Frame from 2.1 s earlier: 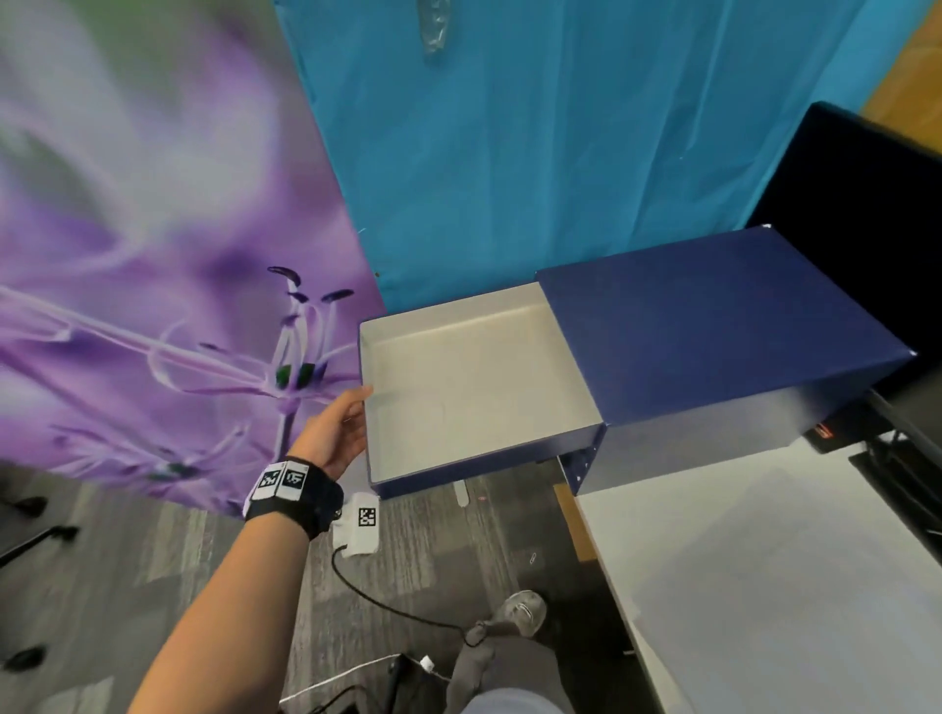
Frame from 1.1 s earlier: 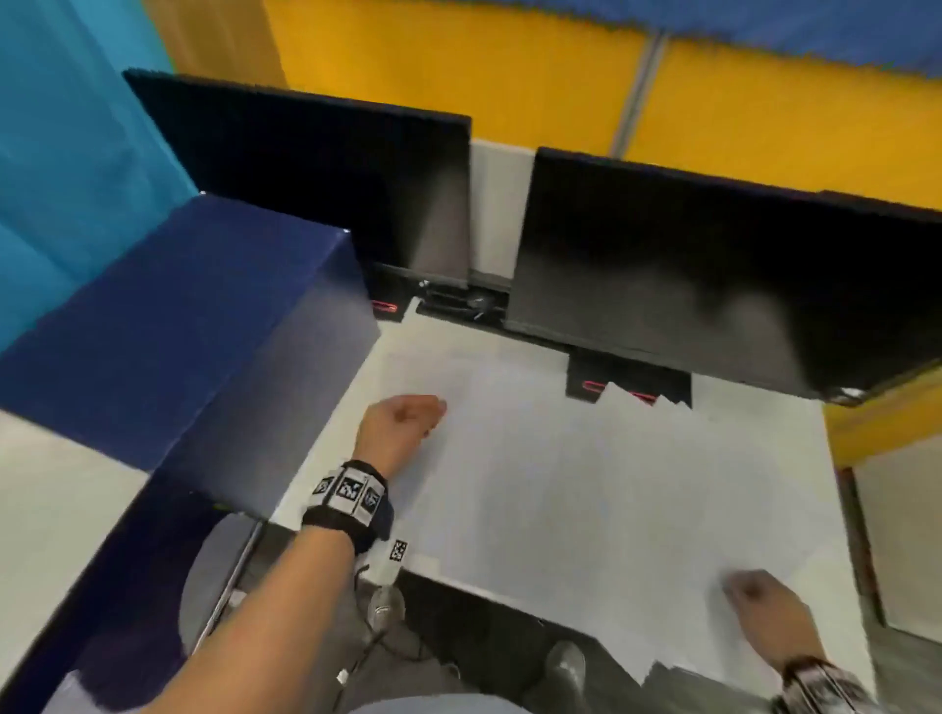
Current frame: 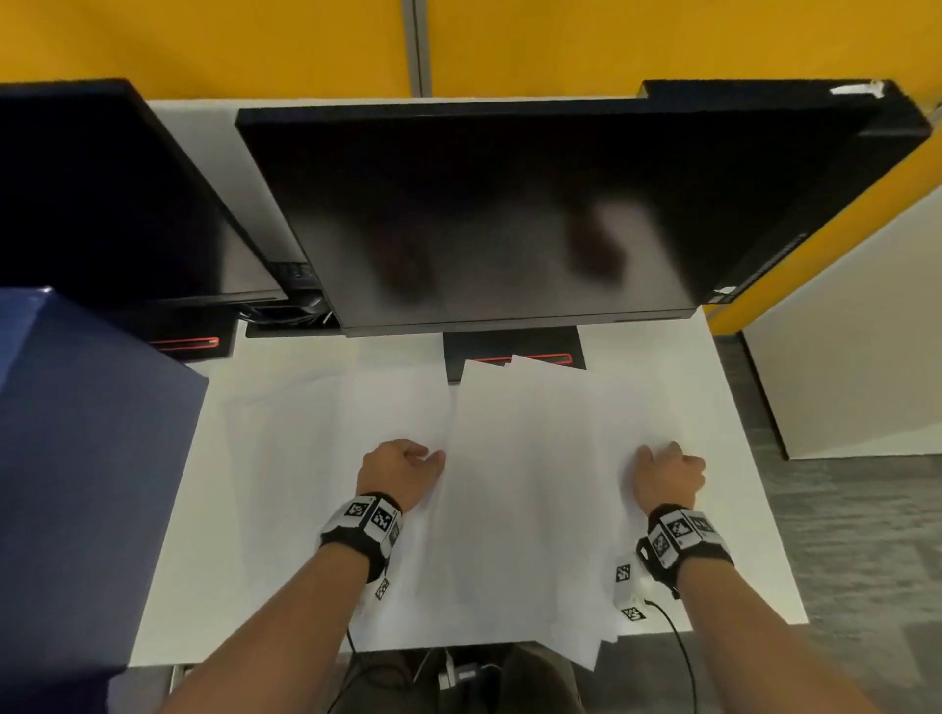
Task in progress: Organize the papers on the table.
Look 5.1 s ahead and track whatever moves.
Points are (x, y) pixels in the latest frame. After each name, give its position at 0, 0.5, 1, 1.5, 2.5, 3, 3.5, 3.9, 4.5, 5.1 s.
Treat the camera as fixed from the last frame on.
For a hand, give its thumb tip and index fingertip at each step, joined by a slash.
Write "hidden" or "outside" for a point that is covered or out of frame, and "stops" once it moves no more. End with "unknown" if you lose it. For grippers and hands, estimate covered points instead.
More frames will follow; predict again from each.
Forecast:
stack of white paper sheets: (523, 493) (502, 509) (494, 505) (462, 498) (489, 506) (489, 529) (479, 523) (451, 514) (409, 429) (480, 516)
left hand: (441, 451)/(430, 454) (440, 519)/(431, 529) (358, 465)/(284, 467) (308, 435)/(291, 424) (422, 476)/(410, 471) (427, 530)/(417, 529) (311, 465)/(255, 478) (259, 429)/(247, 434) (322, 390)/(324, 379) (421, 459)/(398, 446)
right hand: (644, 452)/(668, 453) (571, 512)/(592, 504) (562, 461)/(597, 461) (522, 461)/(581, 426) (569, 477)/(583, 479) (561, 519)/(594, 514) (523, 493)/(582, 465) (521, 494)/(585, 465) (477, 444)/(482, 426) (538, 495)/(546, 484)

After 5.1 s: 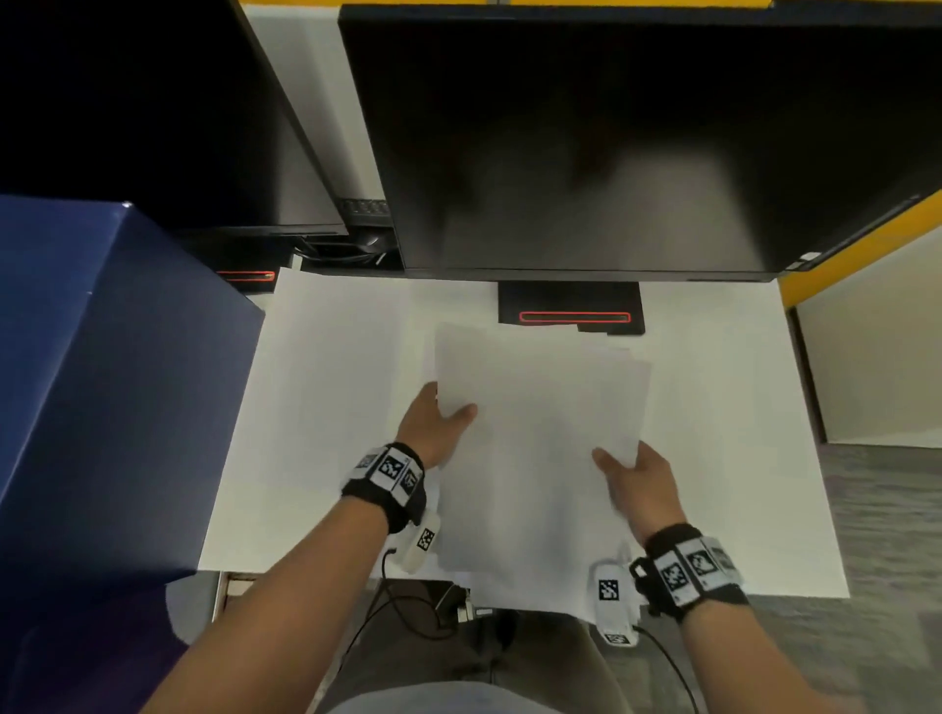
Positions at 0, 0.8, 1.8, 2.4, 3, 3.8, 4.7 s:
stack of white paper sheets: (537, 464) (525, 459) (499, 445) (484, 447) (480, 449) (490, 446) (496, 453)
left hand: (478, 404)/(452, 390) (460, 409)/(439, 397) (424, 405)/(404, 399) (313, 367)/(297, 377) (424, 444)/(399, 445) (408, 454)/(408, 462) (471, 410)/(420, 403)
right hand: (593, 449)/(599, 440) (601, 419)/(629, 422) (547, 449)/(580, 436) (521, 432)/(568, 399) (521, 431)/(532, 438) (557, 479)/(566, 480) (515, 425)/(579, 427)

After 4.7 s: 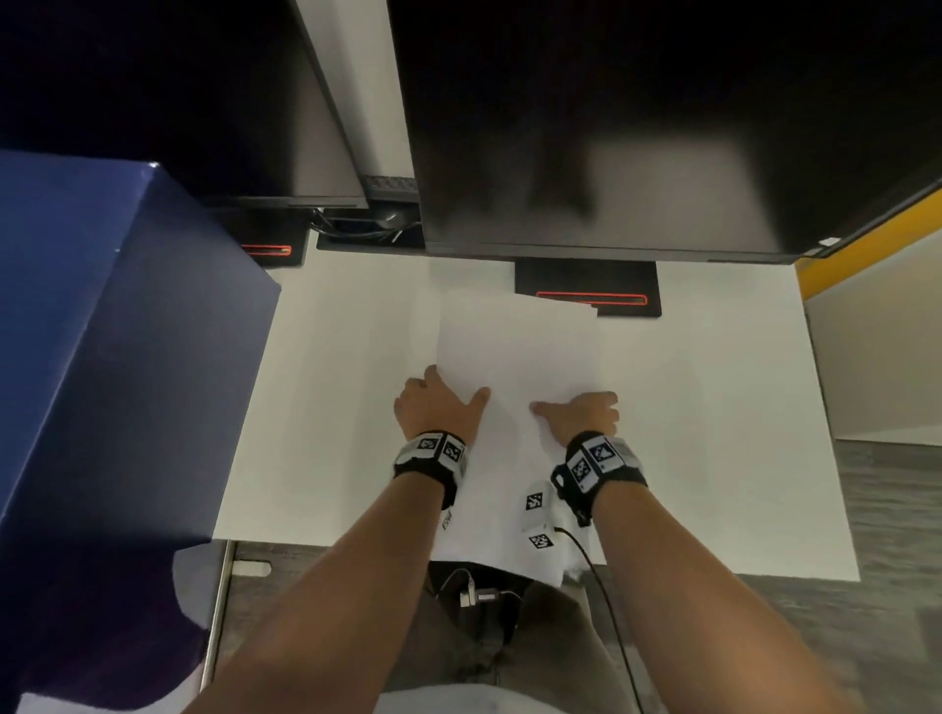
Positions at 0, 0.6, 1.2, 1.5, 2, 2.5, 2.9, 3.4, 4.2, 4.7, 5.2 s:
stack of white paper sheets: (512, 430) (533, 393) (544, 288) (537, 301) (526, 318) (538, 318) (531, 319) (535, 319) (537, 317) (539, 313) (471, 234)
left hand: (488, 386)/(436, 379) (475, 379)/(471, 370) (470, 323)/(447, 297) (468, 313)/(453, 293) (456, 322)/(440, 308) (435, 215)/(423, 219) (487, 340)/(459, 289) (478, 326)/(462, 292) (492, 303)/(445, 261) (464, 231)/(442, 210) (377, 213)/(373, 209)
right hand: (532, 402)/(594, 407) (577, 394)/(595, 359) (593, 331)/(626, 291) (584, 326)/(624, 282) (573, 339)/(596, 307) (641, 253)/(637, 262) (564, 351)/(592, 301) (569, 343)/(597, 304) (579, 333)/(602, 307) (675, 241)/(643, 263) (597, 342)/(610, 326)

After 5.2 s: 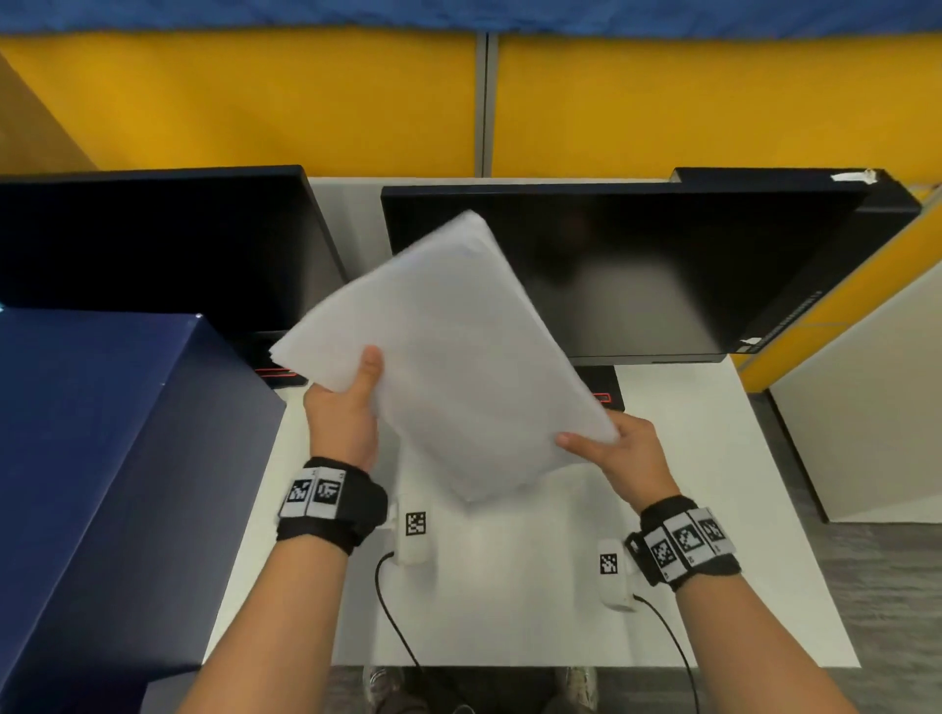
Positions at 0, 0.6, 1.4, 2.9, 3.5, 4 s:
stack of white paper sheets: (449, 358) (498, 414) (507, 437) (517, 398) (519, 418) (527, 435)
left hand: (376, 347)/(372, 344) (378, 420)/(360, 386) (423, 435)/(416, 432) (468, 402)/(451, 372) (468, 445)/(455, 433) (436, 464)/(436, 486)
right hand: (559, 438)/(569, 424) (599, 430)/(608, 407) (585, 447)/(593, 445) (567, 407)/(576, 392) (538, 452)/(546, 442) (554, 482)/(557, 493)

